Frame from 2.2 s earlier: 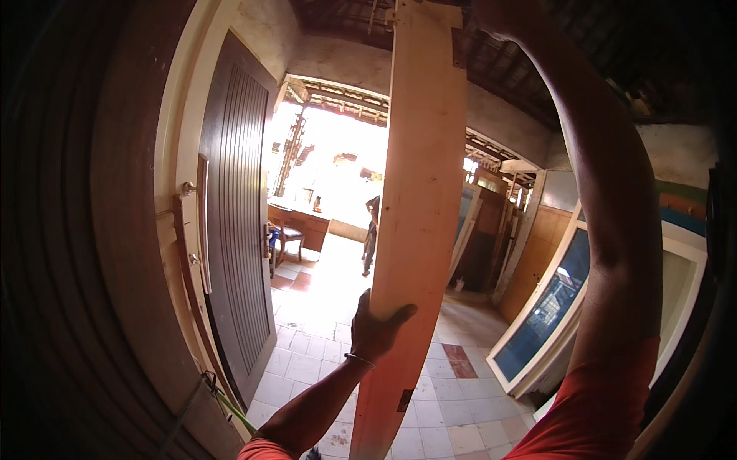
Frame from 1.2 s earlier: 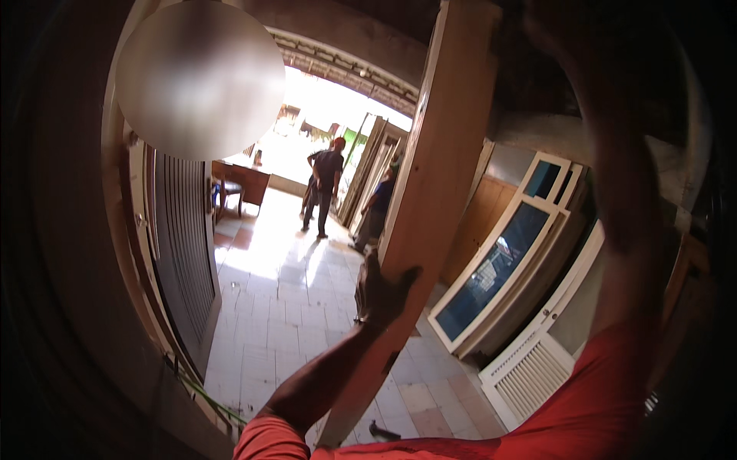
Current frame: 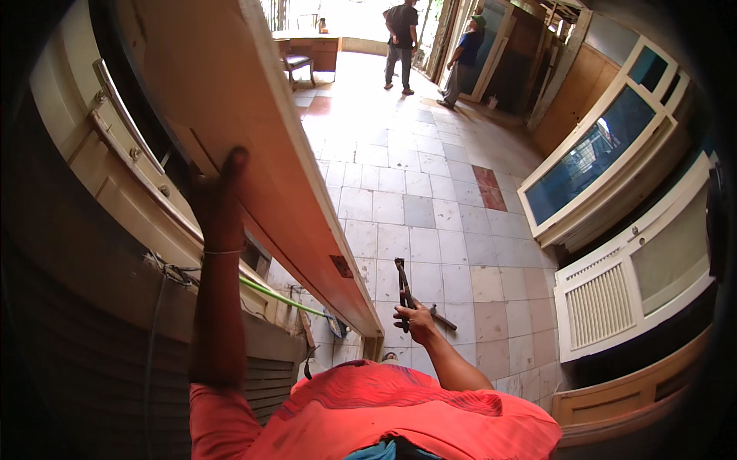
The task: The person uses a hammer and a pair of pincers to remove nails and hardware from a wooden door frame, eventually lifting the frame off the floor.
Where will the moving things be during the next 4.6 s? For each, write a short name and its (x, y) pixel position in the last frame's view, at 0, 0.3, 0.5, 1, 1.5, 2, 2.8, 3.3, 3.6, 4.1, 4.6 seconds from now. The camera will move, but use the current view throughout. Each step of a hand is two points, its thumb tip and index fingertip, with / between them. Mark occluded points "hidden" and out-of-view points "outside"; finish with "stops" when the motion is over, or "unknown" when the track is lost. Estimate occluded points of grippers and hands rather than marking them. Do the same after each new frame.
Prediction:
wooden door frame: (271, 172) (232, 202) (220, 207) (224, 230) (197, 208) (226, 252) (292, 285) stops
metal pincers: (403, 290) (422, 314) (431, 347) (442, 353) (445, 365) (461, 362) (449, 319) (452, 353) (461, 375) (482, 395) (541, 390)
left hand: (240, 149)/(219, 141) (192, 161)/(180, 164) (174, 171)/(169, 163) (162, 182)/(159, 175) (151, 193)/(146, 188) (238, 223)/(208, 236) (364, 337)/(350, 332) outside outside outside (435, 446)/(425, 449)
right hand: (399, 309)/(402, 297) (415, 331)/(418, 322) (436, 350)/(439, 344) (438, 358)/(438, 358) (439, 376)/(439, 373) (459, 374)/(459, 374) (455, 329)/(458, 328) (465, 359)/(465, 357) (476, 378)/(476, 373) (490, 401)/(497, 395) (539, 399)/(538, 404)

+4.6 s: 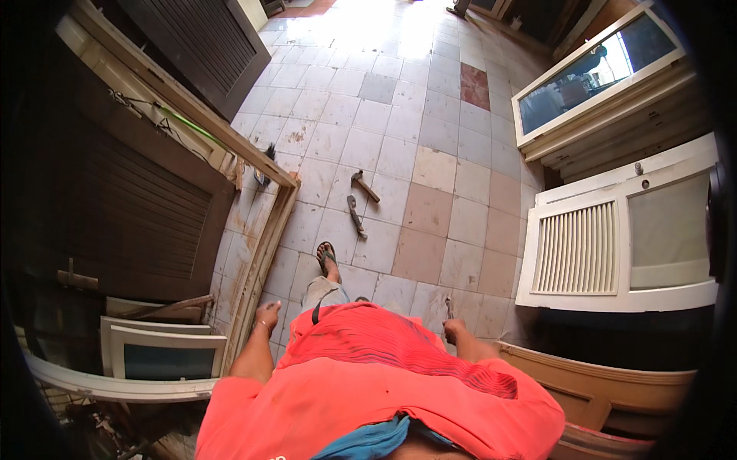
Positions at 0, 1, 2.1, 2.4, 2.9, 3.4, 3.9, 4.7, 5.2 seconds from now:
metal pincers: (449, 309) (402, 190) (408, 223) (414, 267) (399, 295) (384, 321) (334, 359) (322, 404) (322, 398)
left hand: (279, 303)/(276, 305) (277, 180)/(274, 184) (298, 200)/(293, 203) (290, 236)/(286, 238) (279, 381)/(277, 385) (233, 361)/(228, 357) (231, 425)/(231, 425) (185, 445)/(184, 442) (100, 392)/(100, 396)
right hand: (443, 320)/(440, 327) (405, 214)/(411, 222) (411, 242)/(416, 252) (418, 286)/(422, 285) (424, 312)/(427, 314) (399, 325)/(403, 320) (359, 361)/(363, 357) (338, 401)/(342, 401) (341, 400)/(345, 400)

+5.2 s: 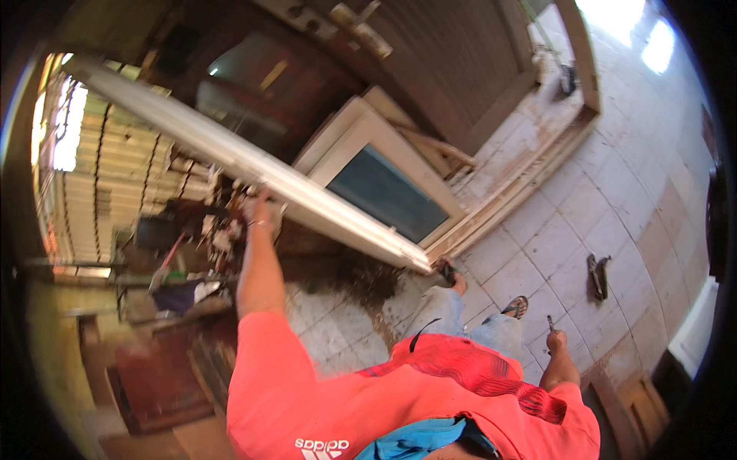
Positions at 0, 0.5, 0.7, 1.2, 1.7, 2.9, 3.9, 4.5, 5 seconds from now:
wooden door frame: (518, 190) (518, 190) (518, 190) (537, 190) (546, 199) hidden hidden hidden hidden
metal pincers: (550, 324) (554, 319) (556, 306) (561, 312) stops
left hand: (267, 187)/(257, 195) (258, 168)/(260, 176) (259, 174)/(259, 181) (267, 213)/(265, 218) (268, 253)/(254, 263) (362, 224)/(353, 228) outside unknown
right hand: (549, 339)/(550, 340) (558, 342)/(563, 340) (563, 345)/(567, 344) (568, 317)/(571, 316) (641, 237)/(643, 234) unknown

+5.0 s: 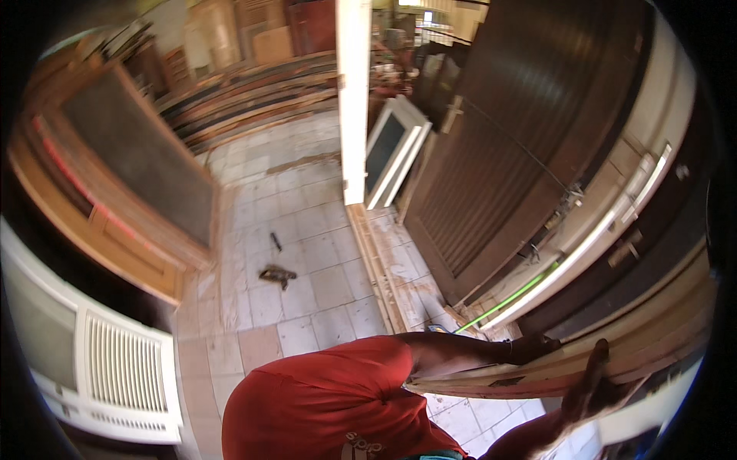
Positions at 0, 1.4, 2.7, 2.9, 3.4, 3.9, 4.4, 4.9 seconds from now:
wooden door frame: (553, 370) (568, 366) hidden hidden hidden hidden hidden hidden
left hand: (557, 349)/(552, 353) (526, 418)/(500, 407) unknown
right hand: (607, 344)/(652, 349) (585, 358)/(565, 347) unknown

